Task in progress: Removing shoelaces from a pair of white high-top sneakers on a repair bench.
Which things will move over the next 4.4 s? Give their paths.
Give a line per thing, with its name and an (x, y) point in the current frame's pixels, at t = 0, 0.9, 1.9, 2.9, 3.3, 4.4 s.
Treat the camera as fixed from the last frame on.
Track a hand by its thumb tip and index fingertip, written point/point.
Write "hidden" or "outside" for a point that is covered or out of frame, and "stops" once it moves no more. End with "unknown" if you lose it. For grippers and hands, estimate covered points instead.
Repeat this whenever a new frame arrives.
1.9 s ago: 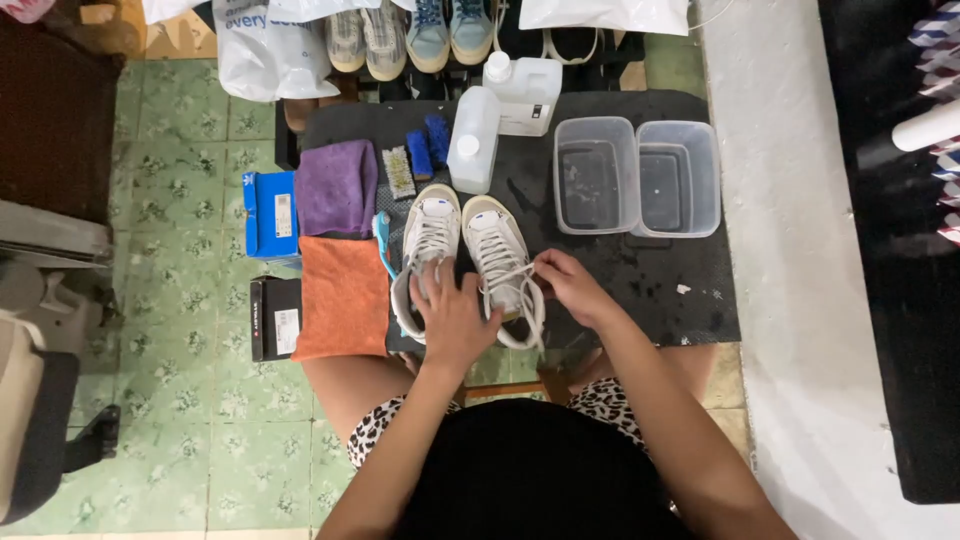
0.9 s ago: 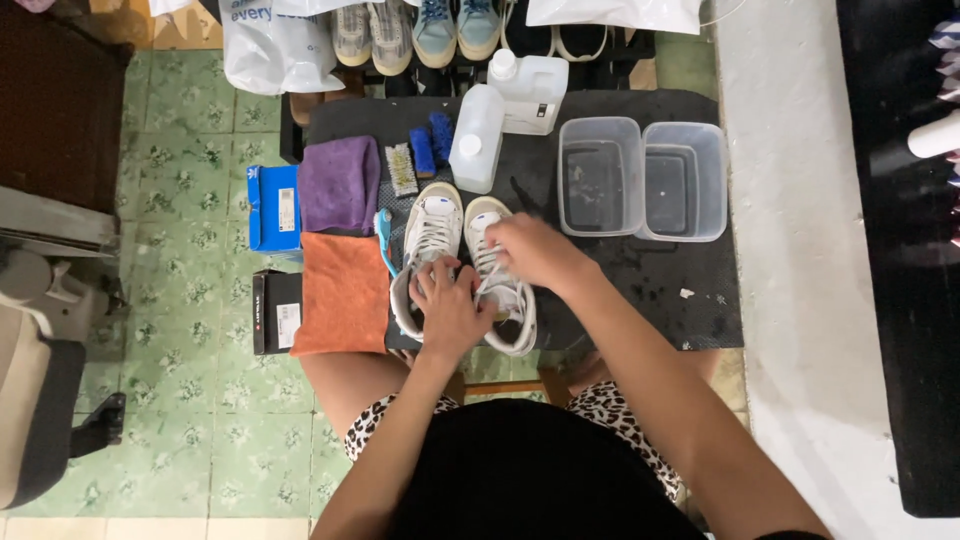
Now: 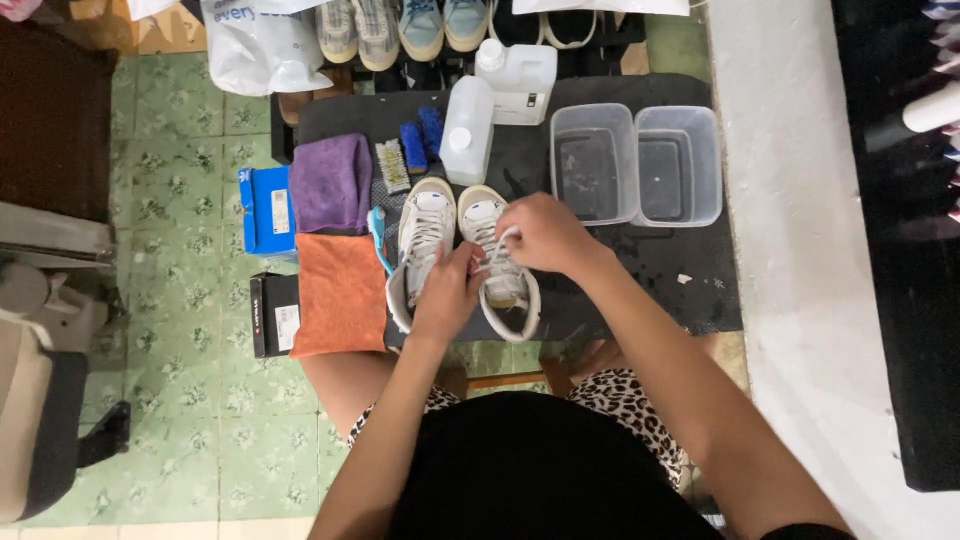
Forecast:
left hand: (487, 280)/(481, 261) (487, 296)/(468, 244) (483, 295)/(480, 277) (466, 281)/(481, 263) (494, 269)/(491, 262) (541, 303)/(524, 284)
right hand: (506, 244)/(503, 241) (507, 270)/(503, 249) (518, 211)/(507, 207) (536, 341)/(532, 342) (520, 264)/(521, 259) (526, 264)/(522, 264)

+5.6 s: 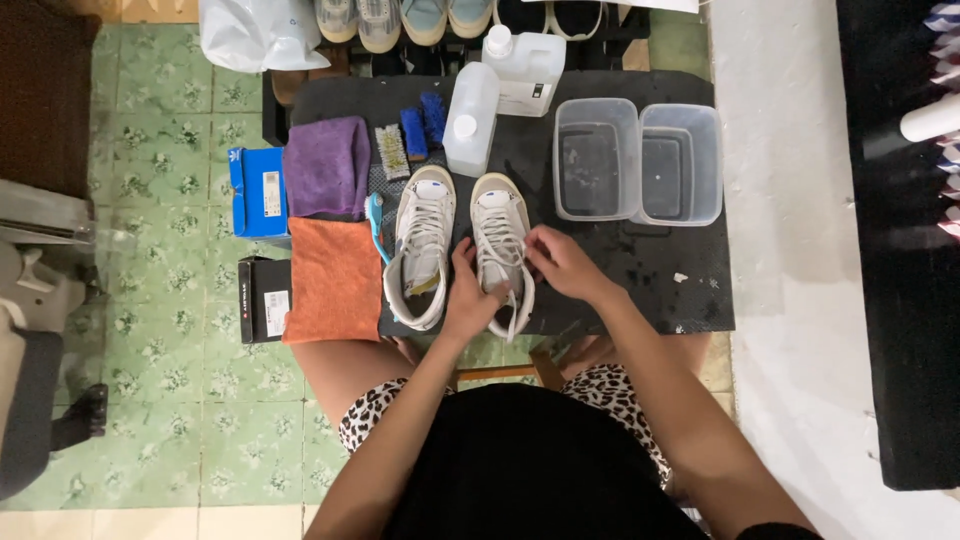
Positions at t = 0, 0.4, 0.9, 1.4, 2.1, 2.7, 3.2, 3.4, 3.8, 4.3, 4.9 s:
white shoelace: (504, 245) (516, 243) (516, 240) (510, 239) (500, 236) (490, 247) (494, 242) (491, 236) (510, 240) (486, 231) (497, 245)
left hand: (507, 282)/(467, 239) (501, 271)/(486, 245) (490, 258)/(491, 255) (487, 254)/(485, 244) (497, 254)/(505, 234) (482, 268)/(482, 257) (494, 245)/(485, 242) (498, 253)/(479, 231) (498, 282)/(488, 253) (475, 273)/(471, 247) (471, 274)/(476, 257)
right hand: (526, 250)/(526, 249) (540, 223)/(539, 219) (546, 251)/(556, 245) (526, 269)/(531, 230) (509, 262)/(509, 236) (483, 237)/(480, 239) (480, 265)/(489, 258) (490, 253)/(485, 250) (530, 198)/(529, 190) (481, 271)/(483, 271) (506, 343)/(494, 339)

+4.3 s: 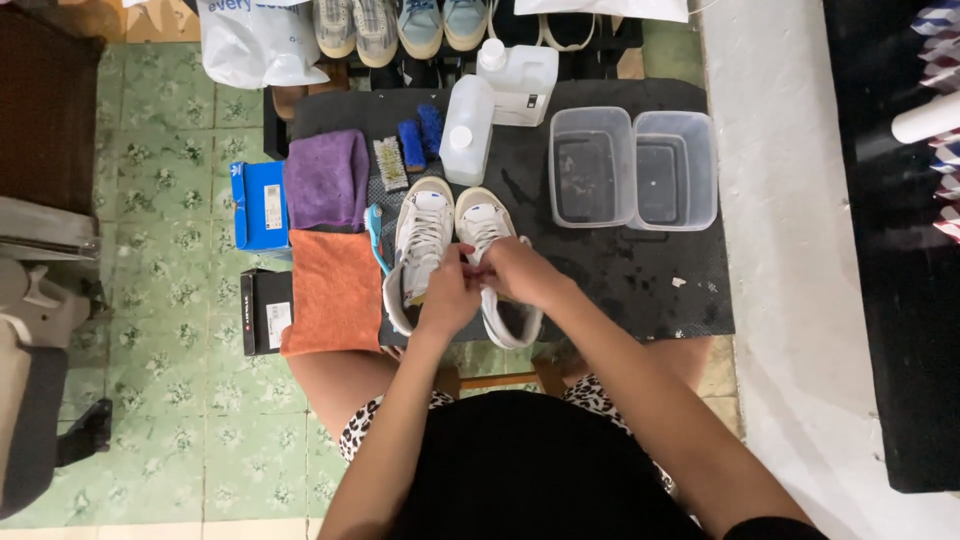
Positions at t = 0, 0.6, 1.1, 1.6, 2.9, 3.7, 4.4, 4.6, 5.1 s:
white shoelace: (486, 240) (496, 254) (497, 254) (501, 265) (499, 259) (512, 252) (499, 255) (503, 257) (513, 249)
left hand: (476, 282)/(472, 256) (472, 282)/(476, 265) (481, 277)/(483, 257) (482, 290)/(486, 294) (500, 300)/(484, 269) (499, 286)/(498, 275) (498, 300)/(481, 284) (505, 296)/(487, 279) (490, 293)/(493, 278)
right hand: (481, 279)/(484, 279) (507, 351)/(495, 347) (503, 267)/(499, 262) (524, 277)/(523, 273) (512, 257)/(512, 255) (519, 256)/(532, 243) (543, 196)/(536, 196) (526, 270)/(525, 260) (537, 210)/(531, 205)

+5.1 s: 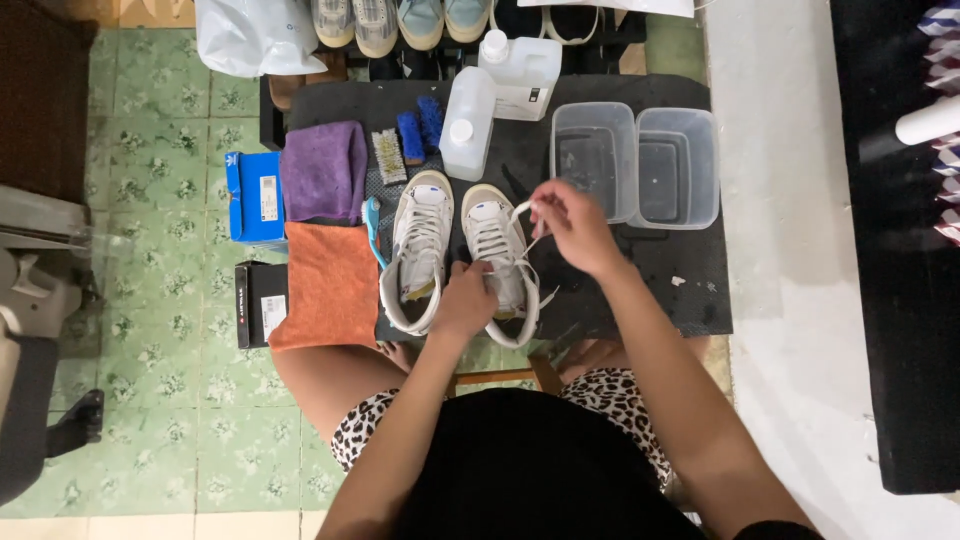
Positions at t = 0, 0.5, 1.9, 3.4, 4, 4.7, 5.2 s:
left hand: (487, 289)/(491, 274) (493, 274)/(493, 269) (483, 298)/(474, 298) (471, 269)/(467, 266) (481, 251)/(479, 252) (485, 239)/(480, 228) (498, 249)/(491, 214)
right hand: (537, 206)/(531, 200) (544, 236)/(545, 236) (562, 232)/(562, 232) (509, 256)/(514, 249) (519, 262)/(523, 247) (529, 269)/(524, 244) (503, 260)/(518, 259)

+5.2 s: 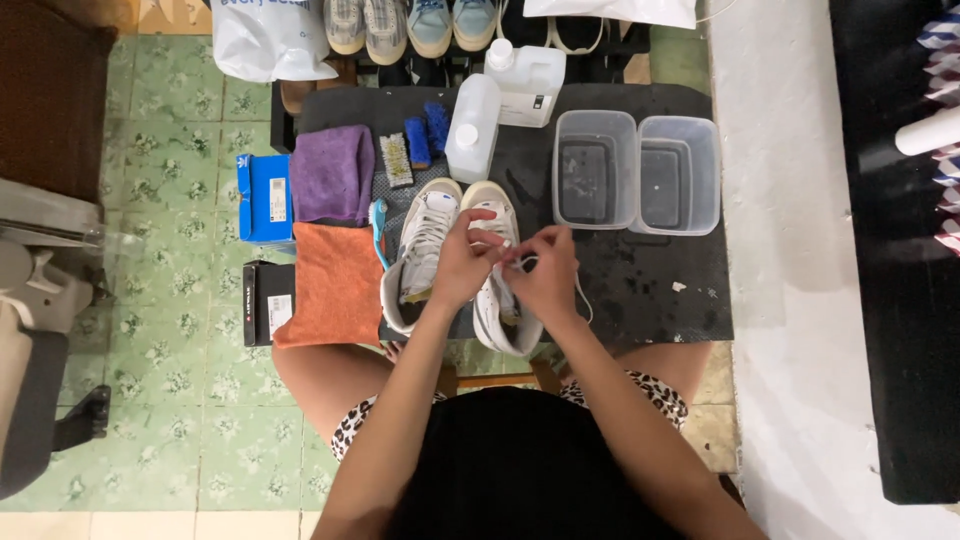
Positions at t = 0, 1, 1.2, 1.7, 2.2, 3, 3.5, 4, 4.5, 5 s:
white shoelace: (504, 252) (504, 238) (504, 240) (496, 247) (496, 240) (520, 260) (507, 255) (498, 253) (513, 271) (508, 255)
left hand: (500, 251)/(494, 217) (502, 252)/(493, 247) (487, 243)/(488, 249) (496, 226)/(509, 217) (521, 274)/(490, 233) (493, 269)/(503, 246) (506, 270)/(497, 255) (496, 222)/(488, 248) (511, 323)/(547, 280) (494, 258)/(488, 249)
right hand: (505, 263)/(520, 261) (496, 231)/(504, 227) (493, 252)/(504, 231) (485, 266)/(492, 259) (490, 244)/(494, 245) (512, 306)/(513, 316) (526, 261)/(526, 246) (534, 259)/(503, 267) (516, 252)/(518, 249) (519, 233)/(519, 231)

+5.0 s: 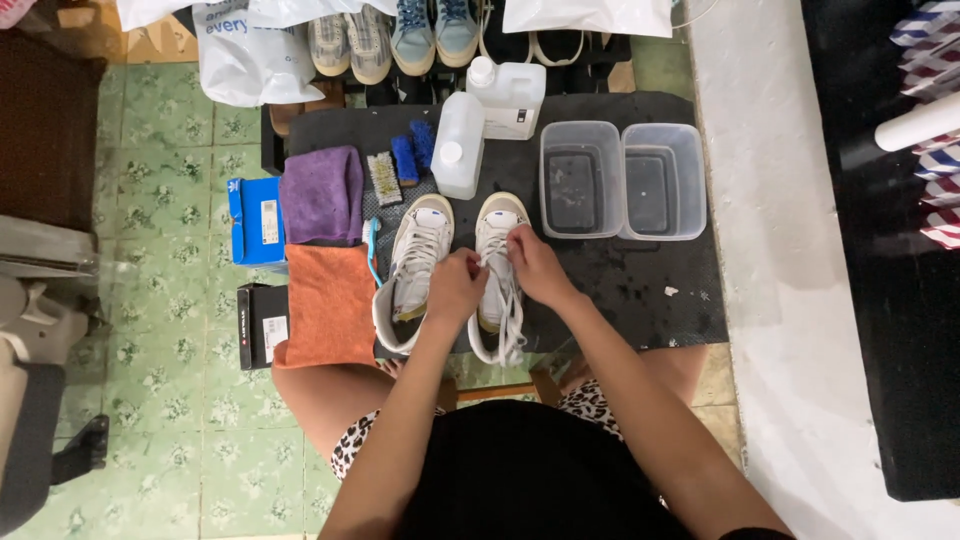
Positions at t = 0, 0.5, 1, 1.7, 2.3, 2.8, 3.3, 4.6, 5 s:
white shoelace: (499, 267) (498, 266) (509, 258) (499, 257) (505, 250) (505, 255) (499, 253) (499, 246) (493, 265)
left hand: (485, 271)/(480, 262) (475, 269)/(475, 264) (486, 263)/(486, 264) (479, 262)/(489, 218) (464, 232)/(450, 198) (494, 262)/(489, 257) (460, 225)/(462, 225) (530, 317)/(503, 314) (531, 329)/(514, 326)
right hand: (509, 245)/(509, 243) (512, 263)/(510, 260) (526, 239)/(532, 226) (518, 278)/(515, 268) (529, 274)/(536, 263) (519, 263)/(519, 257) (542, 223)/(541, 225) (535, 218)/(515, 202) (514, 278)/(510, 275)

